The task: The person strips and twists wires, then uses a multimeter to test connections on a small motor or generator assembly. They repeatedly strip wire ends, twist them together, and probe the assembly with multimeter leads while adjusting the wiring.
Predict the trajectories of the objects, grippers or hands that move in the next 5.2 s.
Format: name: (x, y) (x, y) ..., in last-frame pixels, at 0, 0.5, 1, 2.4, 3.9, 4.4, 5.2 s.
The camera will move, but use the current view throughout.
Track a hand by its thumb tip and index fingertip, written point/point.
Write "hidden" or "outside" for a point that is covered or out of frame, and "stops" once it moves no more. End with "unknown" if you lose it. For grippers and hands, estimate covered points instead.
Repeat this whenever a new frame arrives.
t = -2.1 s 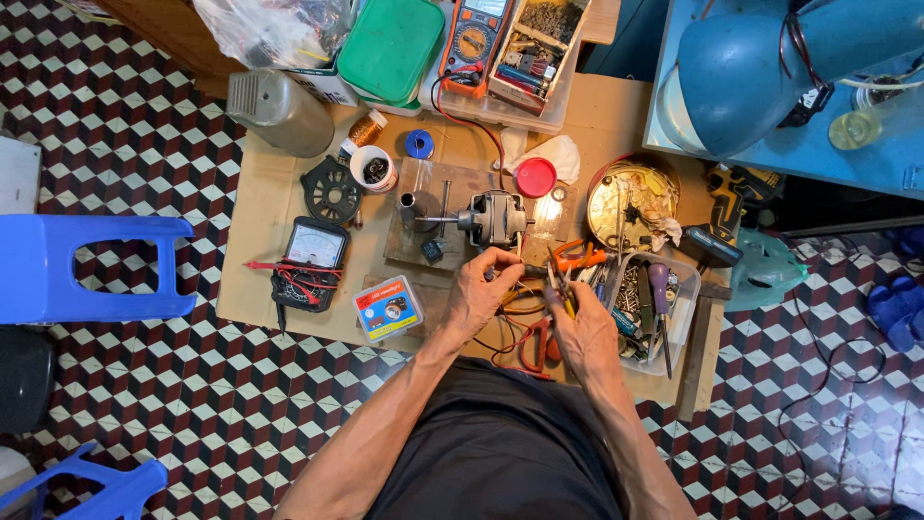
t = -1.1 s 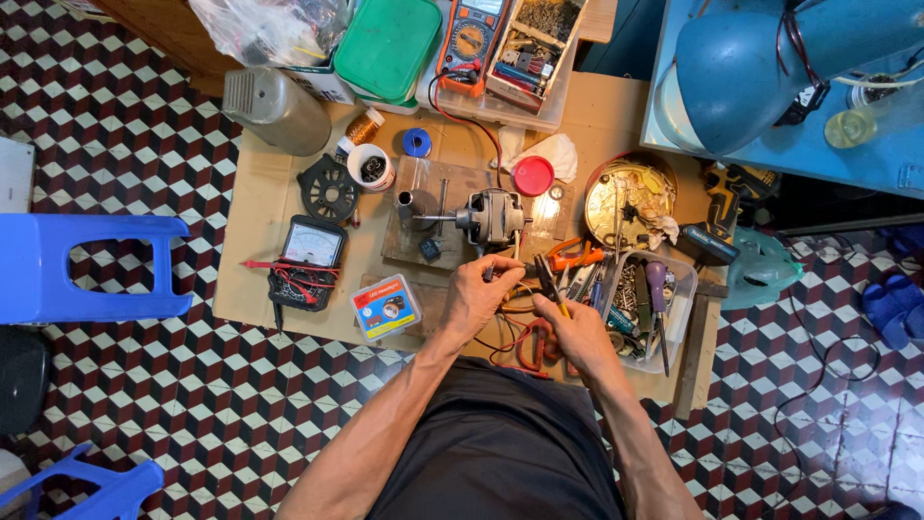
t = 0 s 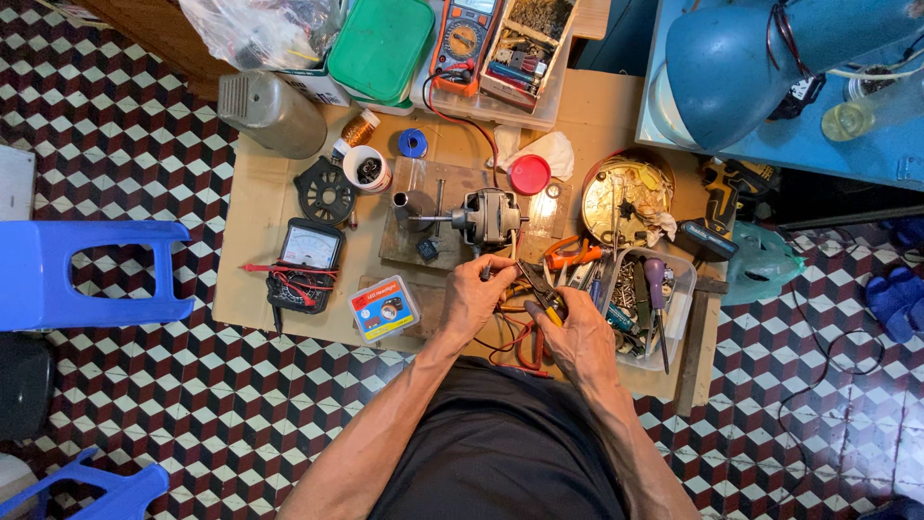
yellow-handled wire stripper pliers: (544, 296) (544, 297) (544, 294) (544, 278) (626, 314) stops
black power cord: hidden hidden hidden hidden (699, 265) (686, 250) (686, 250)
left hand: (513, 269)/(514, 266) (512, 269)/(513, 266) (514, 269)/(512, 266) (525, 260)/(523, 257) (491, 257)/(492, 258) (482, 256)/(480, 254) (416, 266)/(409, 255)
right hand: (531, 310)/(555, 296) (533, 310)/(557, 293) (540, 311)/(558, 298) (532, 289)/(537, 304) (702, 286)/(715, 269) (504, 336)/(503, 323) (522, 351)/(533, 335)

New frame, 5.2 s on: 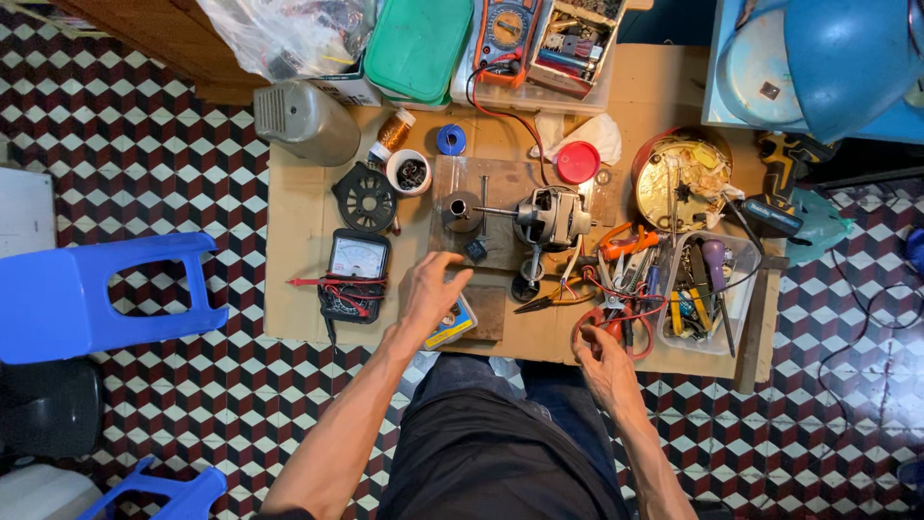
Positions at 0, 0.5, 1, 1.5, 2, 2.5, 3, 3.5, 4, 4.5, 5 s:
small black capacitor: (475, 250) (477, 252) (543, 294) (553, 333) (553, 317) (553, 302) (554, 287) (561, 290) (559, 286) stops
sleeved motor lead wires: (570, 266) (570, 266) (570, 266) (570, 266) (570, 266) (578, 248) stops
left hand: (467, 269)/(456, 257) (492, 258)/(478, 226) (566, 300)/(541, 271) (580, 337)/(554, 305) (524, 313)/(519, 306) (528, 281)/(527, 277) (571, 277)/(565, 270) (580, 285)/(575, 275) stops
right hand: (580, 344)/(586, 326) (610, 362)/(608, 351) (598, 284)/(585, 262) (587, 314)/(578, 313) (599, 302)/(590, 296) (558, 287)/(563, 270) (584, 284)/(580, 281) (591, 290)/(598, 278) (591, 292)/(587, 281) (597, 279)/(594, 290) (608, 286)/(603, 278)

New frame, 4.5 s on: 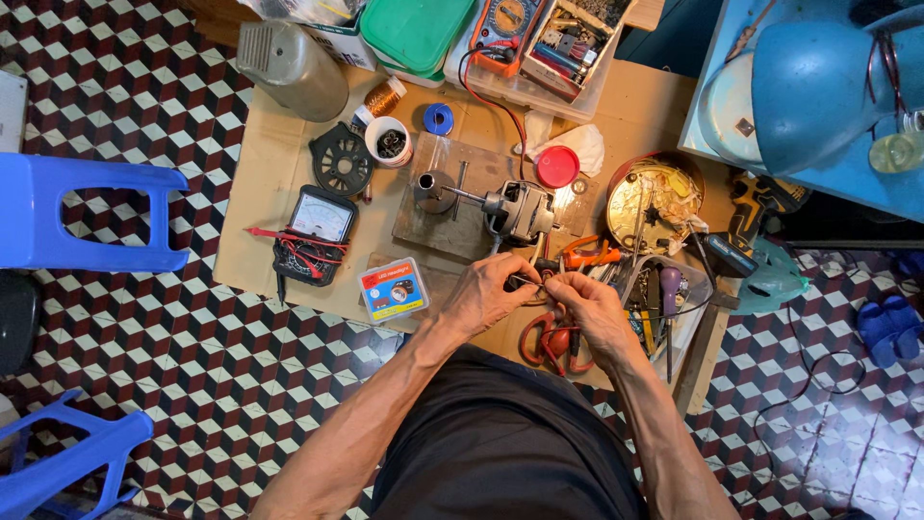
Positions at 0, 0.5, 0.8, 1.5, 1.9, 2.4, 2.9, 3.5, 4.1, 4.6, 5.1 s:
small black capacitor: (514, 282) (516, 279) (516, 277) (517, 275) (516, 272) (519, 274) (517, 271) (504, 280) (498, 284) stops
sleeved motor lead wires: (539, 254) (540, 251) (540, 251) (540, 251) (541, 249) (541, 251) (542, 250) (533, 252) (519, 253) stops
left hand: (535, 289)/(530, 278) (535, 286)/(533, 274) (535, 285)/(533, 271) (535, 282)/(533, 272) (535, 280)/(535, 270) (538, 283)/(539, 271) (535, 279)/(536, 268) (526, 284)/(524, 270) (504, 265)/(513, 257) (490, 256)/(496, 248) (502, 257)/(500, 255)
right hand: (552, 283)/(548, 294) (559, 290)/(557, 282) (546, 289)/(551, 271) (560, 287)/(558, 288) (549, 287)/(552, 272) (553, 276)/(546, 284) (552, 288)/(552, 272) (573, 273)/(559, 279) (536, 264)/(526, 247) (530, 277)/(508, 281) (529, 288)/(518, 294)

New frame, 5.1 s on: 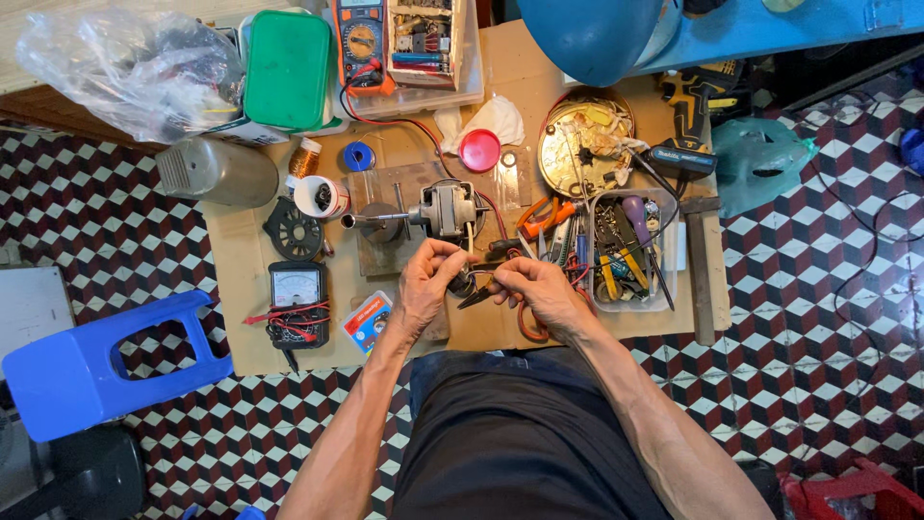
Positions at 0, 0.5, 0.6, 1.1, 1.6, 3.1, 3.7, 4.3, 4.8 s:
small black capacitor: (462, 282) (462, 276) (462, 275) (462, 270) (464, 270) (471, 267) stops
left hand: (460, 256)/(460, 253) (475, 261)/(472, 261) (477, 261)/(474, 260) (483, 266)/(480, 257) stops
right hand: (501, 273)/(496, 282) (493, 256)/(495, 255) (492, 262)/(497, 256) (492, 260)/(497, 258) (496, 256)/(498, 261) (504, 255)/(503, 263) (501, 264)/(497, 252) (502, 265)/(497, 251) (505, 252)/(510, 256)

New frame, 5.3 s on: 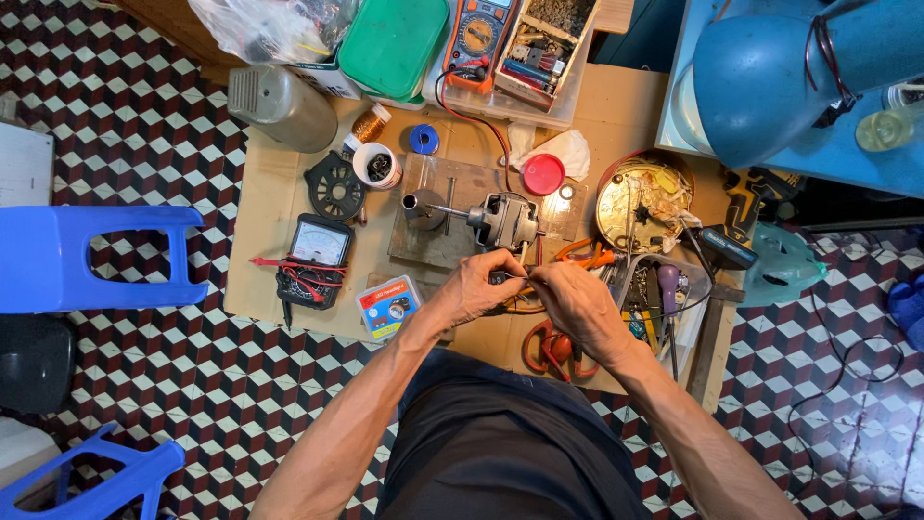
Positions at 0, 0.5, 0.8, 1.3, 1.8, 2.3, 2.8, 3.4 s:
small black capacitor: (498, 277) (495, 281) (486, 304) (490, 306) (486, 305) hidden hidden hidden
left hand: (521, 282)/(518, 274) (517, 285)/(514, 276) (490, 277)/(492, 275) (493, 280)/(496, 280) (495, 277)/(498, 277) (500, 275)/(501, 267) (486, 288)/(484, 268) (515, 298)/(536, 299)
right hand: (536, 291)/(535, 275) (532, 275)/(536, 282) (552, 277)/(542, 285) (530, 289)/(510, 296) (513, 309)/(510, 290) (531, 290)/(527, 283) (544, 288)/(539, 281) (548, 287)/(542, 286)

